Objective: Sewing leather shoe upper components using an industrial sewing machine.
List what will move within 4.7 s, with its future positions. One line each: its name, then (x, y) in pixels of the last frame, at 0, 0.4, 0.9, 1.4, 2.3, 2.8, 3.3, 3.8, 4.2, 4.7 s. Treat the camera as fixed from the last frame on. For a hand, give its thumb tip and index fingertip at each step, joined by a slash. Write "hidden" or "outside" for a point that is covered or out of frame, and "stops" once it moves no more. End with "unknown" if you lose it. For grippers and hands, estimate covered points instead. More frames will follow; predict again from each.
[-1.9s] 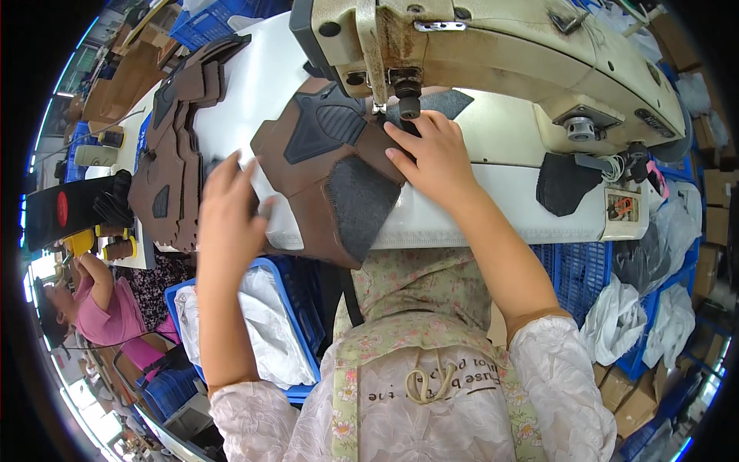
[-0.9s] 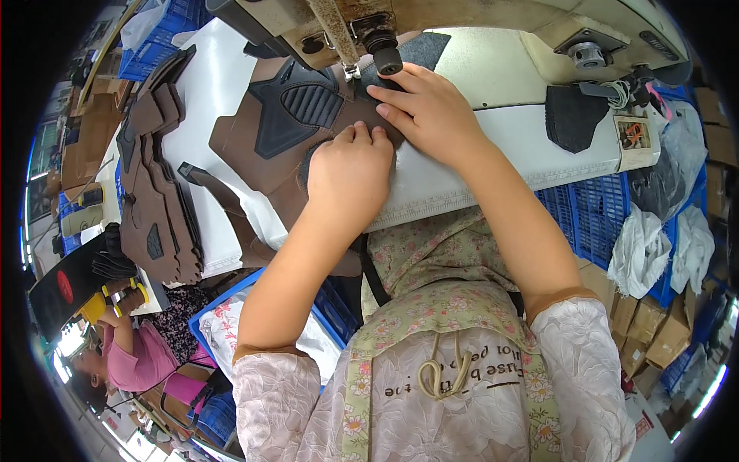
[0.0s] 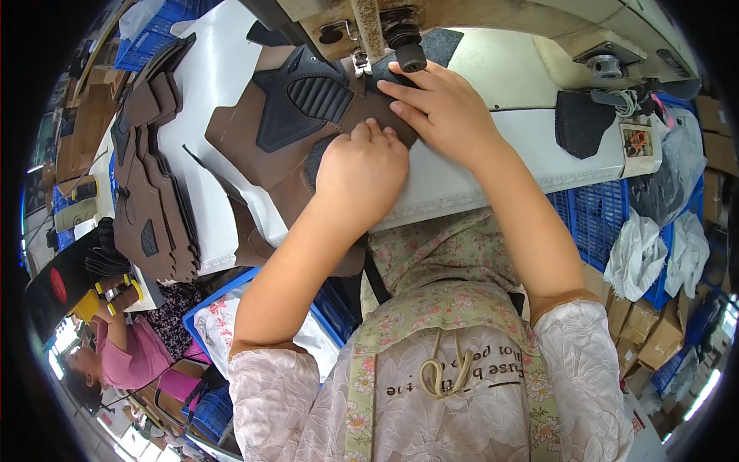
brown and black leather shoe upper: (289, 156) (290, 156) (293, 157) (289, 153) (293, 149) (292, 145) (295, 145) (292, 141) (296, 144) (312, 152)
left hand: (380, 158)/(384, 130) (380, 157)/(384, 131) (386, 152)/(387, 128) (382, 150)/(383, 127) (389, 140)/(388, 118) (386, 139)/(384, 126) (394, 134)/(391, 114) (391, 129)/(388, 110) (393, 131)/(390, 109) (284, 238)/(223, 234)
right hand: (397, 106)/(387, 89) (397, 108)/(386, 89) (399, 103)/(389, 87) (397, 99)/(385, 82) (400, 84)/(398, 75) (396, 79)/(392, 69) (400, 75)/(397, 64) (398, 73)/(393, 62) (409, 77)/(406, 68) (410, 72)/(410, 66)

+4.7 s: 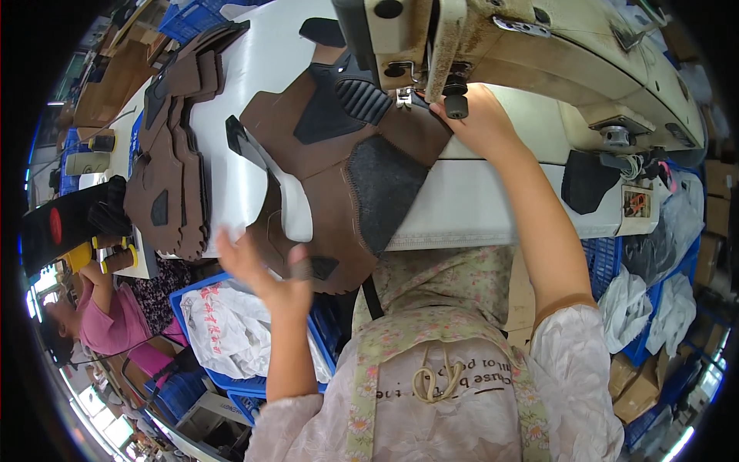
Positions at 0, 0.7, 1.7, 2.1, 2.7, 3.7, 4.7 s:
brown and black leather shoe upper: (335, 167) (329, 170) (309, 104) (318, 108) (312, 97) (319, 95) (314, 82)
left hand: (297, 244)/(242, 227) (260, 274)/(237, 267) (363, 147)/(384, 114) (367, 158)/(391, 127) (358, 149)/(386, 118) (370, 158)/(394, 126) (353, 144)/(385, 121)
right hand: (439, 110)/(440, 104) (426, 109)/(419, 96) (420, 146)/(418, 107) (431, 159)/(413, 125) (426, 139)/(416, 123) (436, 144)/(422, 122) (441, 154)/(428, 139)

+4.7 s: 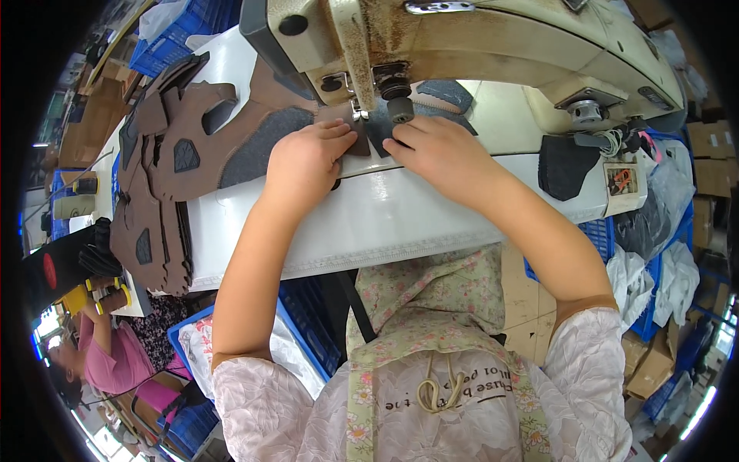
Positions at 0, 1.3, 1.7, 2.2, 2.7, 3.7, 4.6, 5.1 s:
brown and black leather shoe upper: (277, 104) (255, 104) (255, 101) (245, 103) (243, 103) (242, 111) stops
left hand: (322, 161)/(352, 134) (319, 135)/(341, 118) (318, 137)/(342, 122) (315, 129)/(340, 113) (317, 125)/(341, 112) (321, 130)/(341, 114) stops
right hand: (411, 160)/(396, 146) (393, 149)/(398, 143) (398, 148)/(392, 141) (395, 145)/(388, 135) (393, 139)/(389, 130) (392, 135)/(389, 128) (391, 135)/(394, 133) (391, 129)/(390, 125)

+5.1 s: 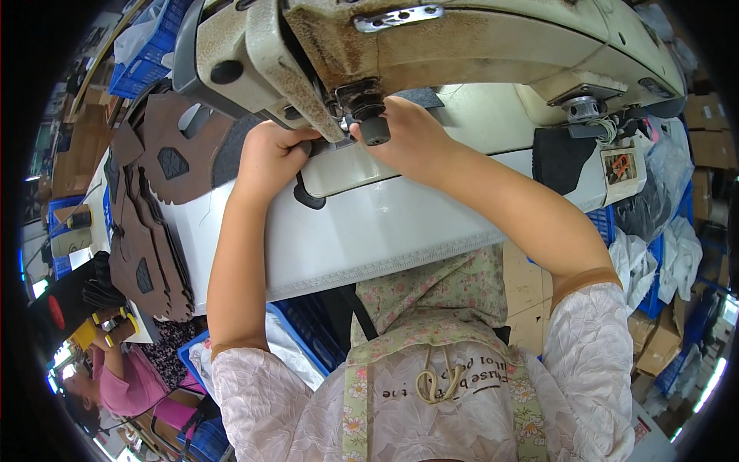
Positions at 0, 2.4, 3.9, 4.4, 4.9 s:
brown and black leather shoe upper: (217, 141) (222, 126) (208, 136) (208, 132) (222, 123)
left hand: (299, 146)/(319, 129) (313, 137)/(324, 120) (297, 138)/(312, 121) (300, 135)/(311, 119) (311, 129)/(322, 115)
right hand: (372, 136)/(371, 132) (378, 135)/(388, 141) (667, 71)/(675, 60) (669, 86)/(669, 80) (675, 88)/(671, 94)

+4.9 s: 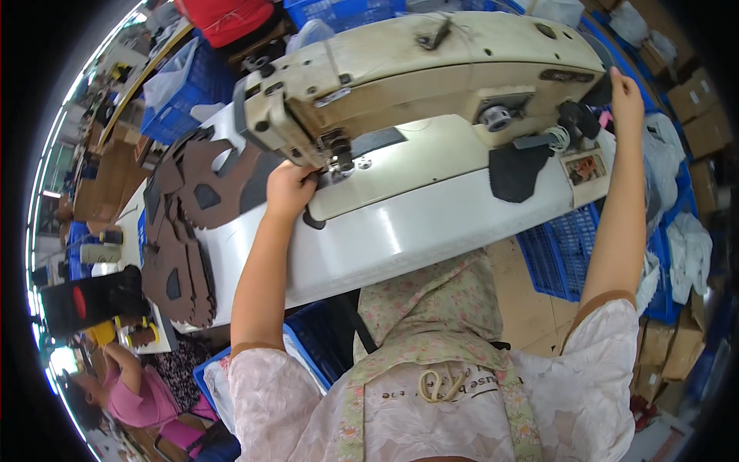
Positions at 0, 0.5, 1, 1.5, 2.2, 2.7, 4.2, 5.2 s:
brown and black leather shoe upper: (242, 171) (232, 177) (243, 164) (246, 153) (249, 154) (242, 139) (244, 142) (220, 162)
orange-handled thread snips: (584, 169) (575, 163) (578, 172) (268, 233) (254, 245) (286, 243) (257, 230) (290, 240)
left hand: (310, 177)/(318, 165) (304, 182)/(306, 170) (314, 183)/(321, 173) (325, 184)/(325, 173) (320, 168)/(322, 157) (292, 135)/(292, 110) (292, 134)/(286, 107) (241, 70)/(238, 70)
right hand: (610, 68)/(612, 77) (575, 171)/(574, 165) (594, 161)/(587, 154) (285, 216)/(302, 145) (302, 203)/(295, 187) (314, 219)/(313, 224) (327, 211)/(309, 214) (341, 228)/(321, 235)

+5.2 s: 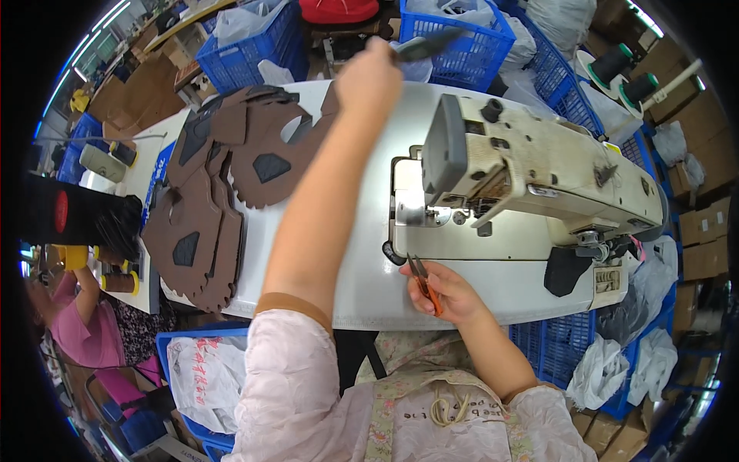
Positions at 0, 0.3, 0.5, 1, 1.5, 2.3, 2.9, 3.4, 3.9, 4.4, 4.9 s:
brown and black leather shoe upper: (314, 139) (254, 66) (174, 131) (120, 304) (125, 336) (146, 353) (286, 353) (293, 345) (306, 348) (238, 351) (232, 371)
orange-handled thread snips: (425, 285) (425, 294) (429, 291) (392, 338) (364, 349) (470, 384) (457, 430) (454, 452) (524, 394) (417, 398) (347, 422)
left hand: (390, 59)/(384, 56) (162, 19)/(171, 21) (64, 171)/(88, 148) (89, 389)/(89, 322) (112, 425)/(94, 345) (133, 380)/(99, 365) (228, 403)/(224, 397) (234, 403)/(229, 389) (241, 408)/(244, 392) unknown
right hand: (433, 275)/(402, 270) (432, 295)/(400, 285) (422, 314)/(411, 299) (362, 348)/(362, 335) (341, 361)/(327, 341) (428, 405)/(422, 341) (407, 443)/(458, 434) outside (476, 423)/(532, 372) (402, 406)/(400, 390) (357, 416)/(339, 423)

